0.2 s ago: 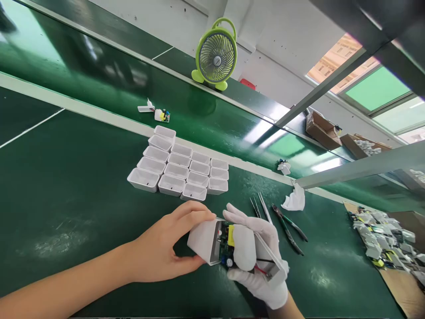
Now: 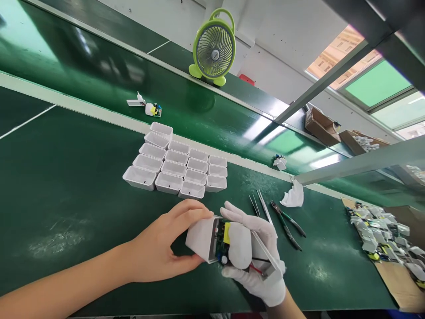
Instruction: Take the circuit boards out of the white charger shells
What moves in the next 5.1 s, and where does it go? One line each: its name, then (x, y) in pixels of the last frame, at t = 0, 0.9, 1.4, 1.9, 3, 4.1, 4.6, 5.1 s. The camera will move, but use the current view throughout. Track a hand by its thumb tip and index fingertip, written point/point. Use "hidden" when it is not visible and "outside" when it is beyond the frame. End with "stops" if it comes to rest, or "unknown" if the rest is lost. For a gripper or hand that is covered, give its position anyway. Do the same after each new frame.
white charger shell: (203, 239) (203, 243) (203, 245) (203, 241) (212, 227) (203, 225) (211, 220) (216, 216)
circuit board with wired white plug cap: (236, 245) (231, 249) (231, 249) (229, 245) (204, 230) (201, 221) (214, 222) (226, 222)
left hand: (196, 248)/(215, 218) (199, 247)/(217, 221) (197, 249)/(217, 221) (198, 248)/(216, 219) (200, 267)/(217, 214) (209, 243)/(208, 211) (179, 220)/(194, 206) (187, 228)/(199, 213)
right hand: (224, 278)/(244, 224) (216, 281)/(238, 228) (218, 282)/(240, 228) (214, 277)/(233, 221) (214, 231)/(212, 211) (213, 232)/(202, 224) unknown

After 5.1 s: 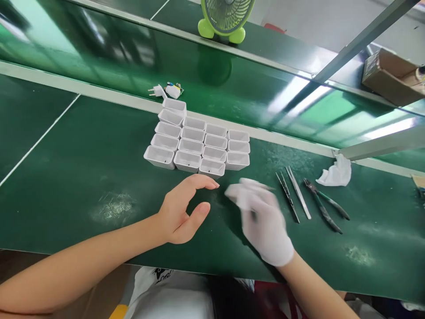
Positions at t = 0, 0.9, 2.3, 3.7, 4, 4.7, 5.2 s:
white charger shell: (236, 194) (248, 212) (238, 233) (240, 228) (236, 227) (234, 227) (239, 224)
circuit board with wired white plug cap: (247, 200) hidden (221, 235) (227, 243) (226, 240) (222, 228) (226, 227)
left hand: (205, 205)/(216, 190) (229, 229)/(241, 191) (220, 266)/(230, 218) (218, 273)/(236, 236) (216, 267)/(233, 232) (220, 253)/(235, 213) (219, 251)/(232, 211)
right hand: (242, 205)/(231, 196) (250, 204)/(232, 195) (225, 235)/(226, 236) (236, 247)/(231, 241) (238, 235)/(231, 231) (224, 230)/(218, 224) (226, 238)/(234, 226)

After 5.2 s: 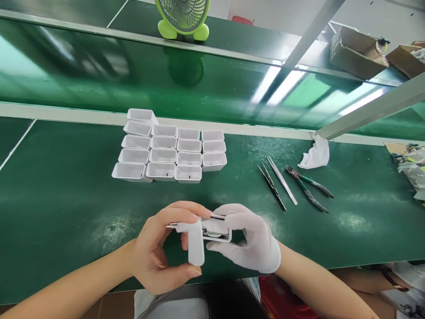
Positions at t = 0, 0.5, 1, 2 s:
white charger shell: (216, 229) (216, 232) (241, 168) (226, 112)
circuit board with wired white plug cap: (199, 237) (200, 242) (254, 154) (228, 91)
left hand: (197, 263)/(200, 221) (197, 262)/(201, 231) (192, 217)/(194, 188) (187, 199)/(193, 185)
right hand: (208, 246)/(213, 233) (211, 240)/(209, 238) (253, 168)/(270, 156) (262, 161)/(272, 151)

